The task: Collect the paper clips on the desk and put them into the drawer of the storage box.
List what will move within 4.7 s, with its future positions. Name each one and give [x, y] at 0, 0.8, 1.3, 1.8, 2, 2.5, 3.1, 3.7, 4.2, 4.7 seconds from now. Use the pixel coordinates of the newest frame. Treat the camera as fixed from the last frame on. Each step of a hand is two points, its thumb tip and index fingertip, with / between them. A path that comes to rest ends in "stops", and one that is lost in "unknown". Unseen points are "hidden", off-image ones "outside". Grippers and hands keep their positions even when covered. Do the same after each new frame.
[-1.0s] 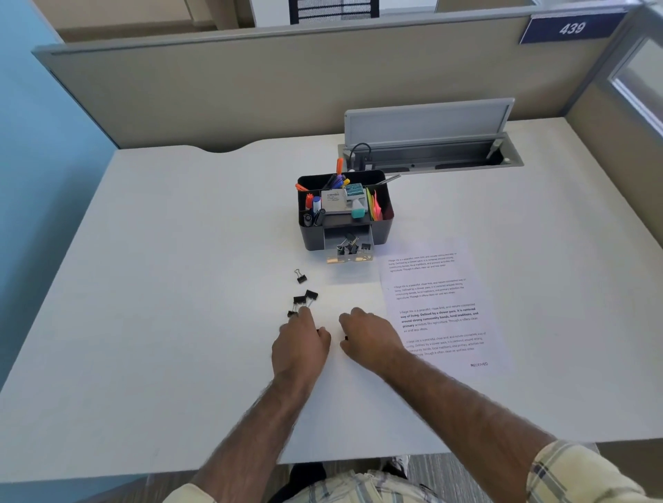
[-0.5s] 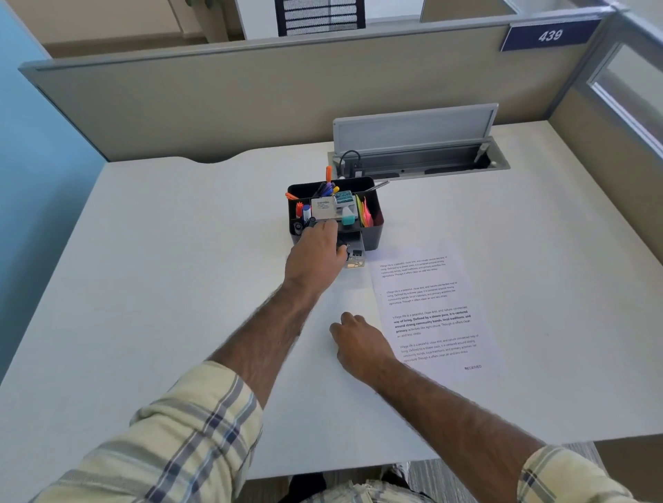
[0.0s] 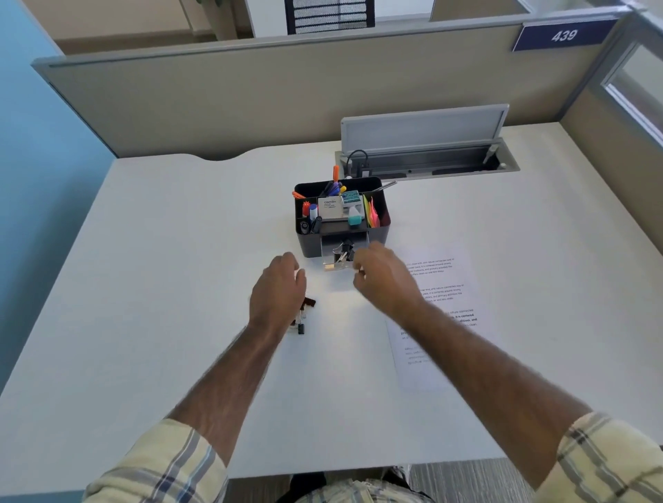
black binder clip: hidden hidden hidden [283, 295] [298, 273] hidden hidden hidden hidden hidden
black binder clip: [310, 303] [316, 307] [319, 309] [320, 311] [322, 313] [346, 304] [342, 247] hidden hidden hidden
black binder clip: [297, 308] [297, 308] [297, 308] [297, 308] [297, 308] [297, 308] [297, 308] [302, 311] [316, 293] hidden
left hand: [299, 269]/[294, 271] [281, 298]/[298, 282] [275, 304]/[295, 289] [280, 300]/[285, 294] [298, 278]/[300, 271] [328, 251]/[328, 237] [284, 303]/[289, 302] [282, 329]/[287, 323] [290, 318]/[283, 319] [276, 321]/[288, 318]
right hand: [361, 270]/[358, 269] [330, 310]/[306, 297] [336, 307]/[324, 299] [323, 311]/[326, 302] [329, 310]/[327, 305] [351, 303]/[348, 297] [346, 247]/[342, 244] [321, 302]/[305, 300] [330, 295]/[323, 289] [348, 242]/[343, 241]

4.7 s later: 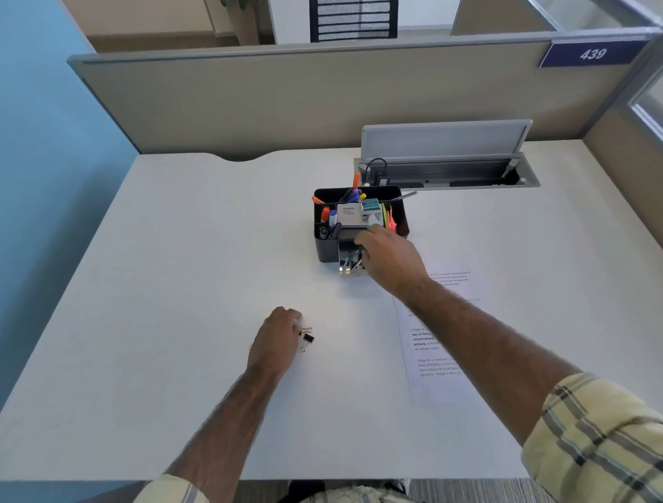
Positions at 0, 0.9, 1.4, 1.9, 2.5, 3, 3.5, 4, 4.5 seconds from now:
clear plastic organizer drawer: [351, 260] [351, 260] [351, 260] [351, 260] [367, 257] [368, 250] [367, 244] stops
left hand: [290, 325]/[302, 323] [285, 331]/[285, 325] [351, 255]/[347, 236] [328, 277]/[324, 271] [345, 271]/[338, 273] [342, 260]/[340, 264] [339, 251]/[333, 262] [340, 246]/[329, 262] [343, 245]/[316, 242]
right hand: [366, 250]/[362, 249] [324, 336]/[317, 333] [342, 354]/[340, 352] [366, 272]/[361, 269] [399, 285]/[398, 268] [389, 264]/[386, 273] [389, 258]/[382, 260] [390, 254]/[386, 257] [385, 246]/[410, 234]

